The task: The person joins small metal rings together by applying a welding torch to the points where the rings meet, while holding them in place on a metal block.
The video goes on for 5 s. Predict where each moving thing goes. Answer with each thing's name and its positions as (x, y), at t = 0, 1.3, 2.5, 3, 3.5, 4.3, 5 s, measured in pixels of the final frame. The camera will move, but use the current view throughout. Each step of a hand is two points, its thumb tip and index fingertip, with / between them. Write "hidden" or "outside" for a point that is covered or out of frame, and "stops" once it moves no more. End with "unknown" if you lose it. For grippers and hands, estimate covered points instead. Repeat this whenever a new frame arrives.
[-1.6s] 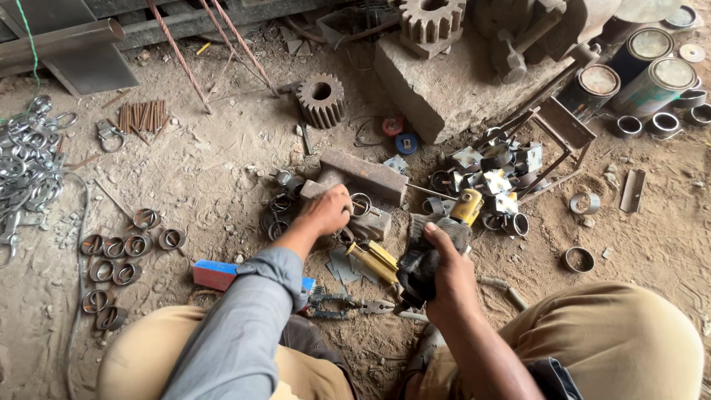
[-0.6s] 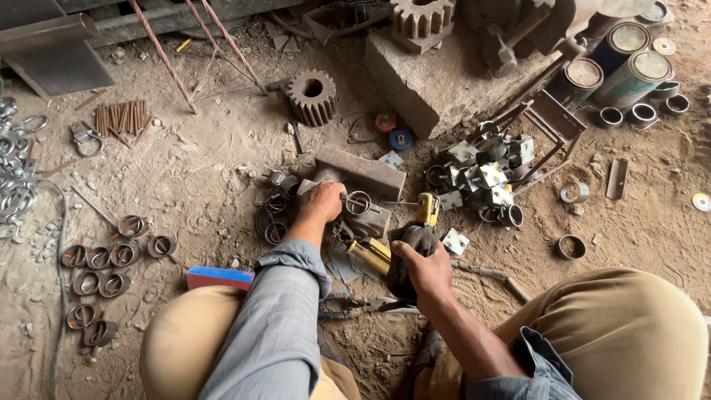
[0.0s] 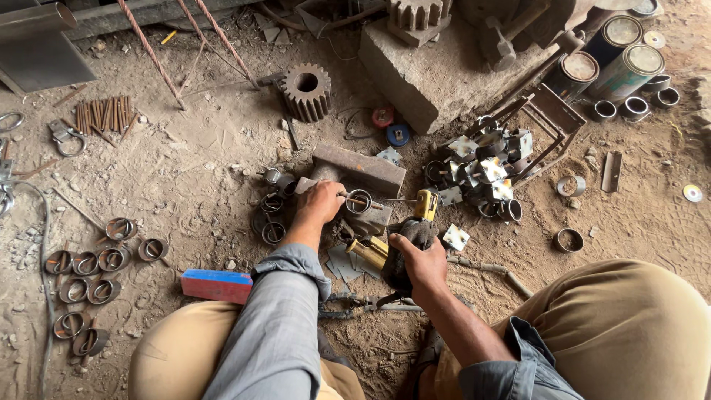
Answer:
left hand: (344, 202)/(344, 197) (354, 213)/(354, 199) stops

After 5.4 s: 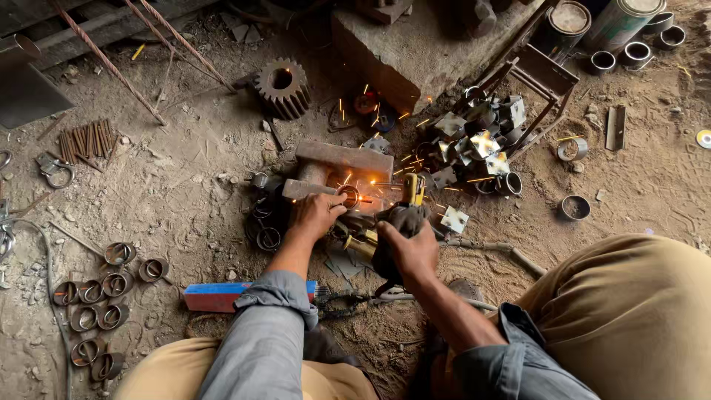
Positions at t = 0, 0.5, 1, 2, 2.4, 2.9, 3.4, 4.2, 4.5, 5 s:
yellow welding electrode holder wrapped in black cloth: (403, 224) (395, 229) (393, 229) (394, 228) (393, 228) (390, 230) (407, 221) (415, 226) (413, 231) (411, 232)
left hand: (346, 209)/(344, 195) (344, 210)/(343, 195) (345, 209)/(338, 190) (343, 210)/(333, 185) (343, 209)/(332, 186) (343, 210)/(331, 184) (330, 199)/(330, 186) (331, 202)/(323, 209) (338, 218)/(334, 223) (336, 223)/(335, 220)
right hand: (385, 230)/(404, 226) (373, 231)/(394, 229) (374, 232)/(391, 230) (375, 233)/(393, 230) (372, 230)/(390, 226) (370, 235)/(387, 231) (386, 222)/(401, 220) (395, 225)/(410, 226) (391, 229)/(405, 228) (391, 231)/(405, 230)

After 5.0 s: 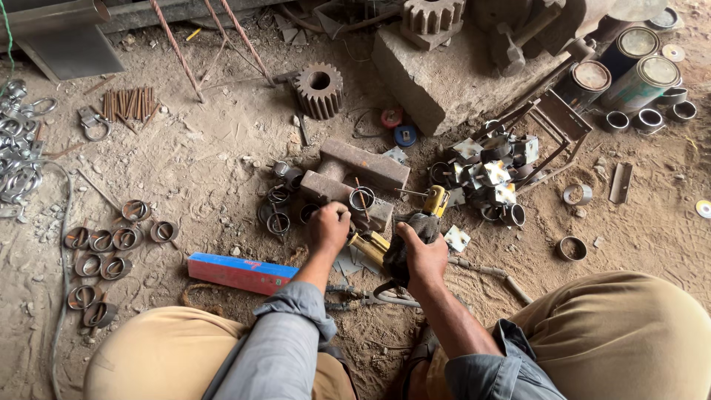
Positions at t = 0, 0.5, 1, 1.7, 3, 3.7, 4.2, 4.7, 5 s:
yellow welding electrode holder wrapped in black cloth: (418, 231) (414, 232) (406, 229) stops
left hand: (346, 215)/(345, 213) (360, 208)/(356, 209) (359, 206)/(358, 203) (354, 219)/(359, 206) (351, 222)/(349, 214) (357, 216)/(360, 205) stops
right hand: (400, 227)/(412, 229) (395, 229)/(408, 234) (386, 228)/(400, 232) (388, 229)/(404, 232) (386, 228)/(394, 238) (390, 225)/(399, 228) (386, 226)/(388, 230) (393, 226)/(400, 230) (389, 228)/(396, 233)

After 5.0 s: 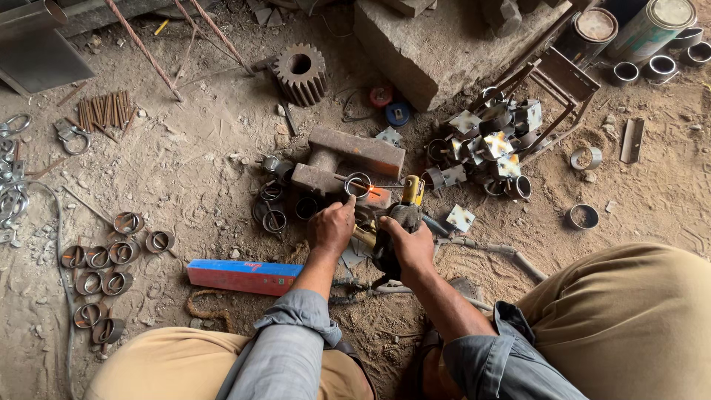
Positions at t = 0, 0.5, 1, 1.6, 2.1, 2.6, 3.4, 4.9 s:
yellow welding electrode holder wrapped in black cloth: (402, 222) (402, 223) (408, 219) (397, 221) (412, 212) (419, 216) (421, 222) hidden
metal ring with cross pin: (357, 186) (357, 187) (357, 185) (356, 184) (356, 184) (354, 187) (353, 189) (291, 241)
left hand: (351, 210)/(353, 199) (351, 210)/(356, 201) (351, 206)/(354, 195) (350, 204)/(348, 202) (349, 205)/(345, 203) (352, 201)/(347, 200) (343, 195)/(348, 200) (101, 322)/(94, 316)
right hand: (385, 221)/(393, 225) (388, 219)/(389, 221) (391, 217)/(398, 220) (379, 221)/(384, 222) (394, 208)/(402, 212) (402, 210)/(412, 211) (404, 211)/(415, 210) (429, 209)/(423, 215)

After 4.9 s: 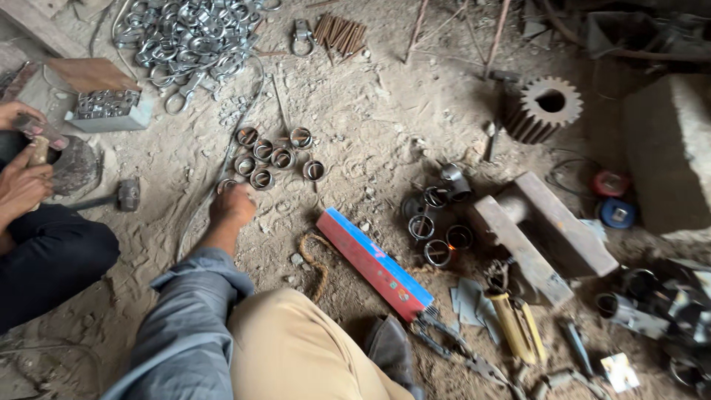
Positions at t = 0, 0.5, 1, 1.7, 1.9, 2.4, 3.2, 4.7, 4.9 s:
metal ring with cross pin: (262, 179) (265, 182) (273, 190) (447, 207) (525, 259) (529, 264) (528, 259) (536, 255) (534, 253)
left hand: (254, 203)/(251, 193) (268, 212)/(272, 193) (273, 211)/(264, 192) (440, 261)/(428, 228) (521, 318)/(504, 280) (537, 327)/(514, 289) (529, 318)/(514, 293) (536, 246)/(537, 244) (532, 243)/(533, 245)

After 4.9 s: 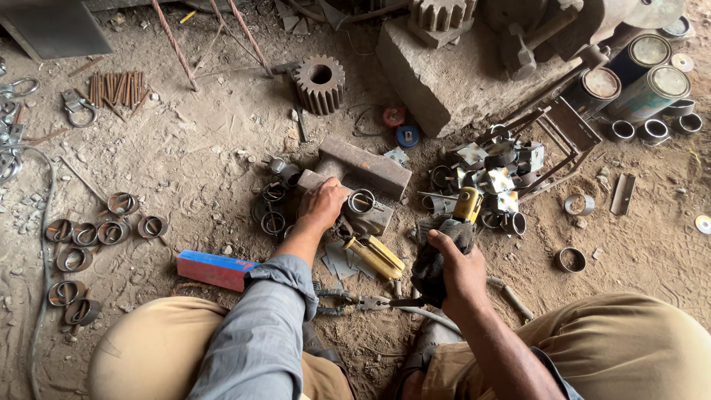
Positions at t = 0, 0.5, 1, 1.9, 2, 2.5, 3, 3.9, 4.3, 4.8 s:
yellow welding electrode holder wrapped in black cloth: (452, 239) (452, 241) (451, 242) (419, 245) (418, 244) (405, 239) (403, 238) (406, 234) (403, 235) (401, 236)
left hand: (343, 196)/(346, 197) (337, 204)/(340, 189) (341, 202)/(345, 195) (362, 230)/(359, 204) (361, 229)/(358, 203) stops
right hand: (433, 235)/(438, 238) (434, 237)/(439, 240) (432, 238)/(438, 240) (399, 244)/(409, 243) (398, 243)/(407, 243) (387, 238)/(398, 240) stops

